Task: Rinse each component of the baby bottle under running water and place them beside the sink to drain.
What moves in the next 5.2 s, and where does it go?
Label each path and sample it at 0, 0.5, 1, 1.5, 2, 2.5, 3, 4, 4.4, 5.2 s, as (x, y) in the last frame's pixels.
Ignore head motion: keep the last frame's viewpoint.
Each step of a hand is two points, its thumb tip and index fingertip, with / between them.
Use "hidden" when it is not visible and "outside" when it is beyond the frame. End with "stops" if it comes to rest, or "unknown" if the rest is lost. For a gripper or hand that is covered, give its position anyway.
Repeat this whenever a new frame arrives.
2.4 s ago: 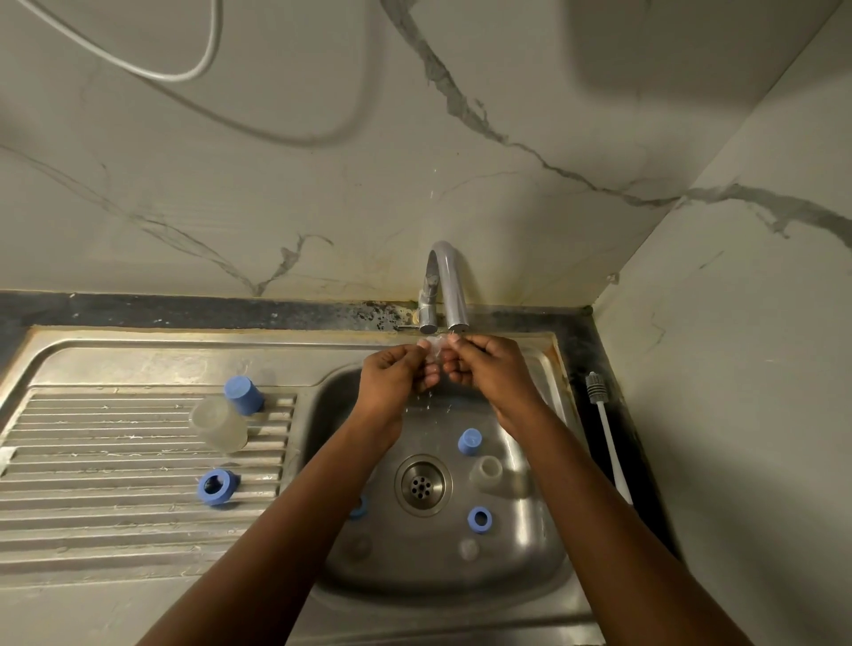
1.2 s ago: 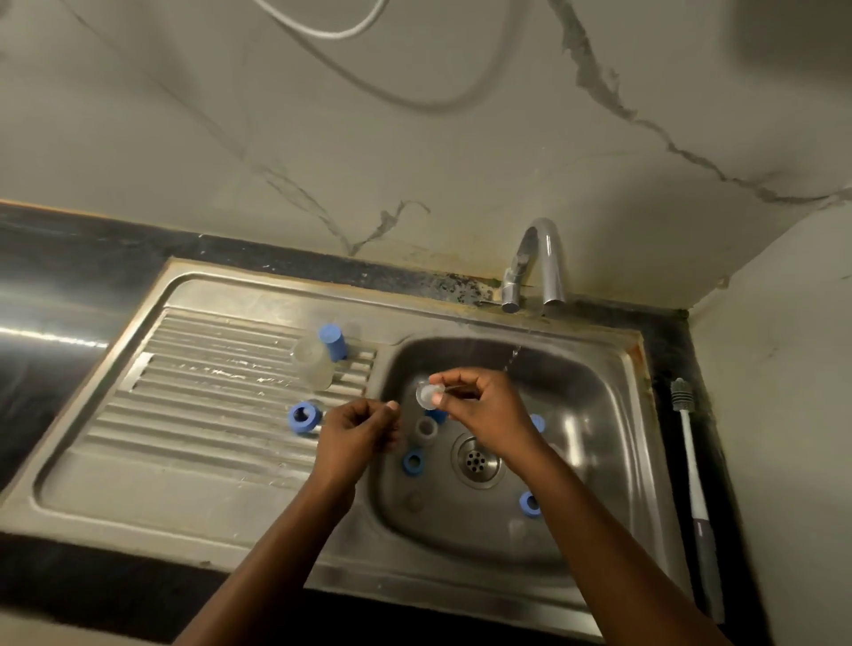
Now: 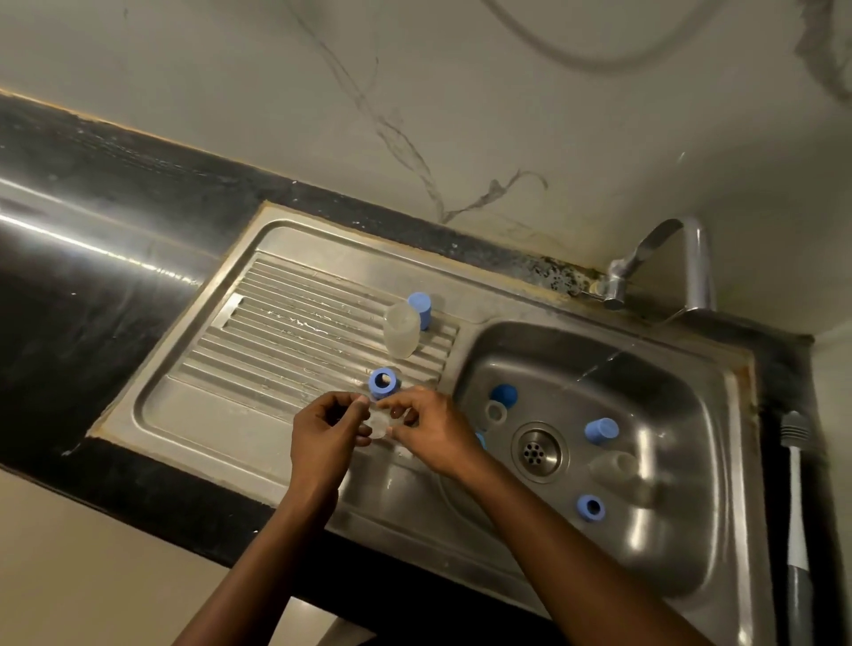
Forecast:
deep blue domed bottle cap: (503, 394) (504, 395) (506, 395) (560, 365) (645, 345) (650, 330) (662, 335) (649, 336) (630, 346) (640, 332)
left hand: (361, 400)/(366, 404) (468, 383)/(472, 391) (503, 382)/(504, 387) (527, 378)/(529, 381) (622, 345)/(626, 339) (619, 329)/(631, 328) (643, 325)/(649, 328) (621, 320)/(637, 328) (596, 327)/(603, 328) (608, 327)/(617, 324)
right hand: (389, 428)/(378, 400) (506, 389)/(503, 370) (512, 406)/(499, 381) (553, 372)/(566, 355) (645, 339)/(653, 321) (657, 328)/(658, 311) (680, 314)/(657, 328) (631, 349)/(649, 321) (628, 340)/(632, 331) (650, 329)/(631, 333)

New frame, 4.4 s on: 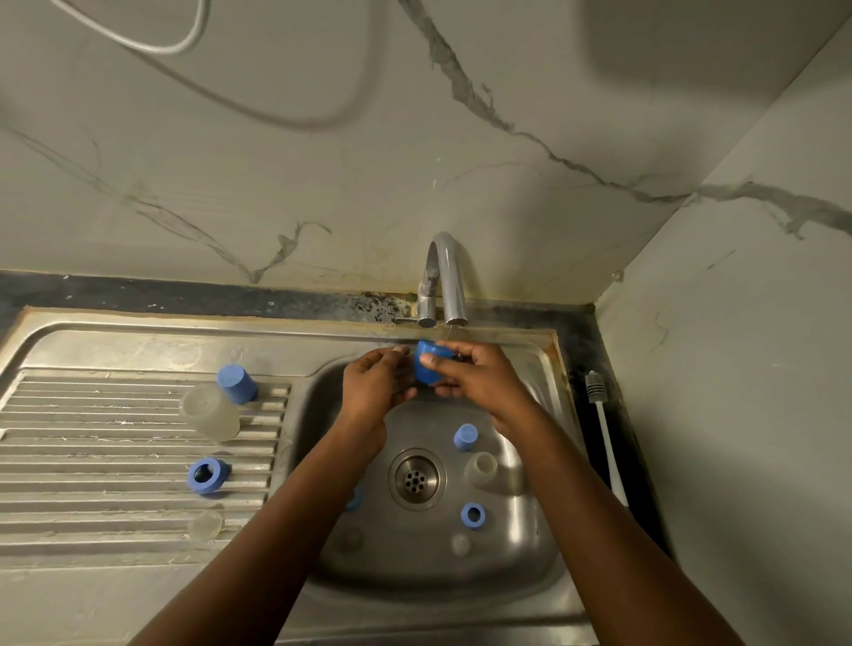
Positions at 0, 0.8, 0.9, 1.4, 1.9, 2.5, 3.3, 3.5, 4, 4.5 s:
deep blue domed bottle cap: (431, 362) (432, 349) (430, 354) (388, 375) (262, 368) (132, 384) (172, 390) stops
left hand: (398, 353)/(408, 352) (404, 352)/(414, 346) (413, 359)/(414, 349) (391, 385)/(379, 361) (273, 375)/(255, 350) (148, 386)/(123, 366) (189, 400)/(157, 365) (153, 390)/(119, 351) (238, 384)/(230, 371) (305, 463)/(305, 445)
right hand: (425, 358)/(437, 346) (439, 343)/(433, 349) (433, 349)/(431, 354) (407, 369)/(391, 381) (332, 386)/(316, 395) (250, 406)/(240, 414) (284, 415)/(276, 422) (296, 414)/(292, 418) (321, 412)/(317, 412) (342, 465)/(347, 432)

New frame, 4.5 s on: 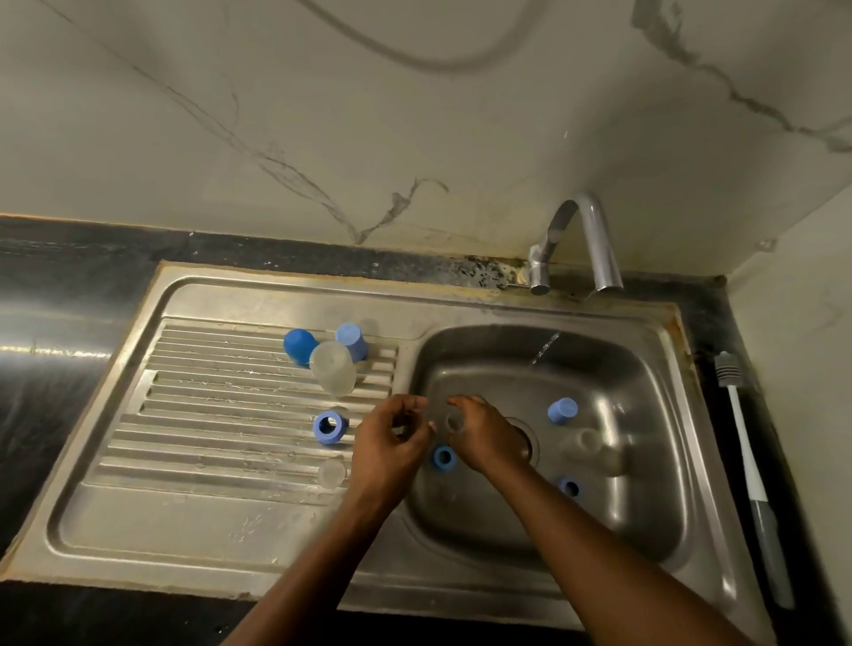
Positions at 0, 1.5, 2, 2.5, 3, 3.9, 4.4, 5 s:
clear baby bottle with colorful print: (453, 422) (569, 327) (562, 334) (578, 314) (585, 313) (582, 313) (581, 305) (562, 321)
left hand: (428, 425)/(430, 408) (561, 334)/(567, 336) (541, 334)/(559, 348) (555, 311)/(569, 308) (579, 321)/(570, 300) (563, 311)/(559, 294) (568, 294)/(563, 290) (545, 303)/(542, 318)
right hand: (447, 429)/(449, 396) (590, 302)/(580, 297) (587, 297)/(561, 314) (592, 301)/(580, 300) (605, 305)/(586, 303) (603, 295)/(575, 308) (597, 289)/(567, 311) (569, 305)/(561, 315)

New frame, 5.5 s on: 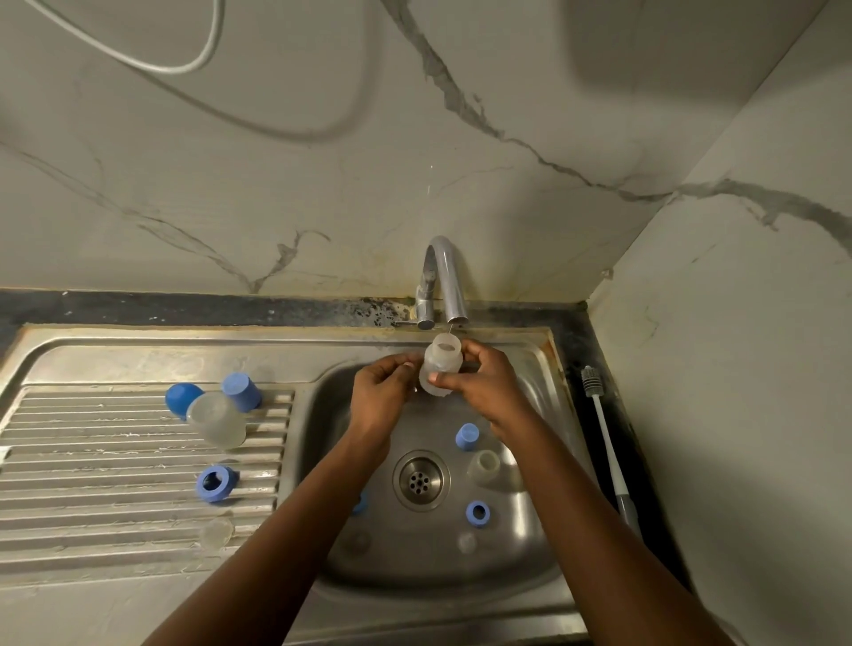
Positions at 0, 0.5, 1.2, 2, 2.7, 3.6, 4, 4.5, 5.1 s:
clear baby bottle with colorful print: (441, 365) (441, 360) (425, 378) (427, 369) (435, 347) (433, 379) (422, 389) (389, 393) (211, 428)
left hand: (409, 369)/(424, 361) (404, 362)/(413, 355) (384, 353)/(399, 354) (382, 355)/(400, 358) (385, 355)/(398, 357) (386, 360)/(396, 366) (379, 365)/(390, 371) (389, 428)/(376, 373) (222, 459)/(190, 417)
right hand: (428, 377)/(447, 344) (423, 368)/(442, 350) (417, 372)/(430, 366) (436, 350)/(432, 362) (448, 333)/(430, 353) (428, 384)/(439, 374) (433, 374)/(412, 397) (403, 379)/(376, 408) (259, 420)/(242, 460)

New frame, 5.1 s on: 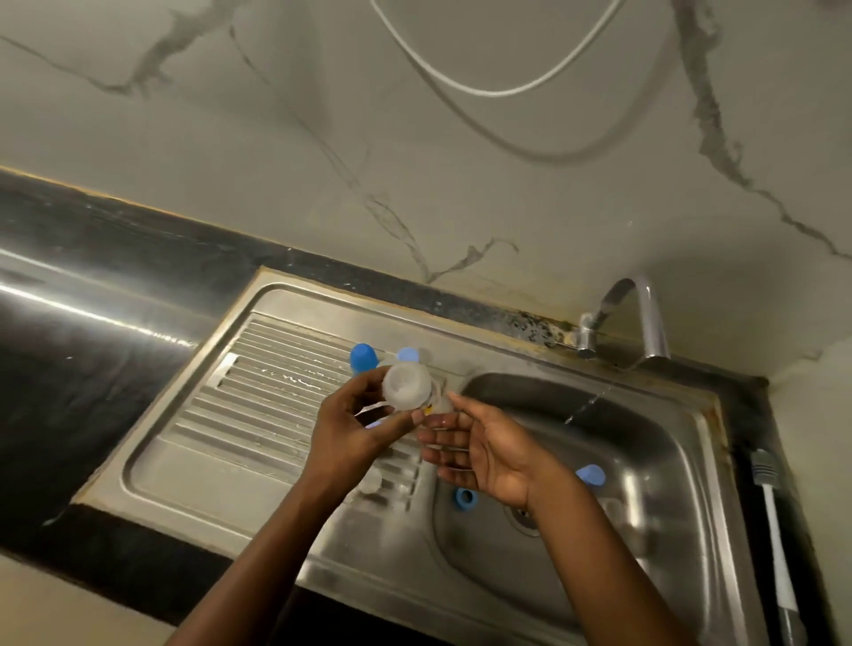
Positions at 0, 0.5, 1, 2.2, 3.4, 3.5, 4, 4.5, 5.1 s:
clear baby bottle with colorful print: (410, 389) (315, 375) (343, 369) (344, 377) stops
blue bottle collar ring: (465, 498) (465, 498) (465, 498) (465, 498) (471, 485) (484, 467) (591, 395) (616, 382) (612, 377)
left hand: (419, 417)/(401, 374) (333, 390)/(310, 364) (357, 386)/(335, 359) (397, 402)/(388, 381) (459, 468)/(462, 455) (465, 464)/(468, 451) (562, 407)/(564, 394) (612, 385)/(626, 389) (609, 372)/(616, 375)
right hand: (449, 394)/(421, 424) (389, 409)/(380, 434) (396, 431)/(394, 438) (423, 421)/(419, 426) (464, 485)/(475, 479) (480, 468)/(491, 466) (584, 396)/(596, 390) (621, 381)/(624, 380) (633, 373)/(631, 368)

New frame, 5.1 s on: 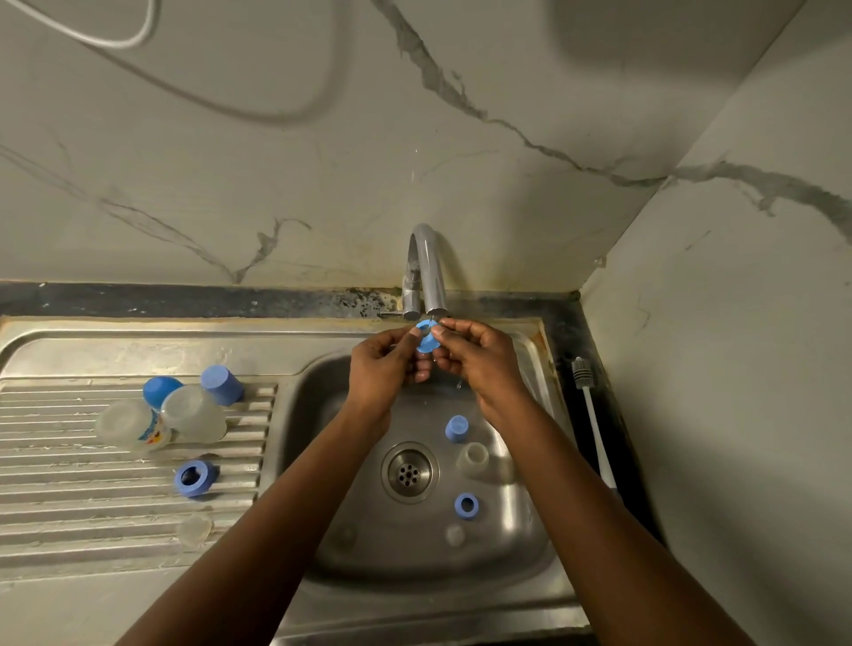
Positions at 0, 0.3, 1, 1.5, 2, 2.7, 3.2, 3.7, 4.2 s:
left hand: (414, 334)/(424, 335) (406, 333)/(409, 334) (421, 323)/(420, 336) (414, 338)/(426, 340) (407, 337)/(434, 340) (421, 343)/(431, 350) (405, 342)/(406, 339) (409, 344)/(412, 339) (420, 343)/(422, 336)
right hand: (436, 328)/(438, 323) (431, 332)/(428, 324) (450, 333)/(440, 323) (434, 333)/(427, 323) (441, 329)/(437, 323) (445, 320)/(445, 323) (435, 341)/(429, 341) (437, 326)/(438, 317) (445, 347)/(441, 345)

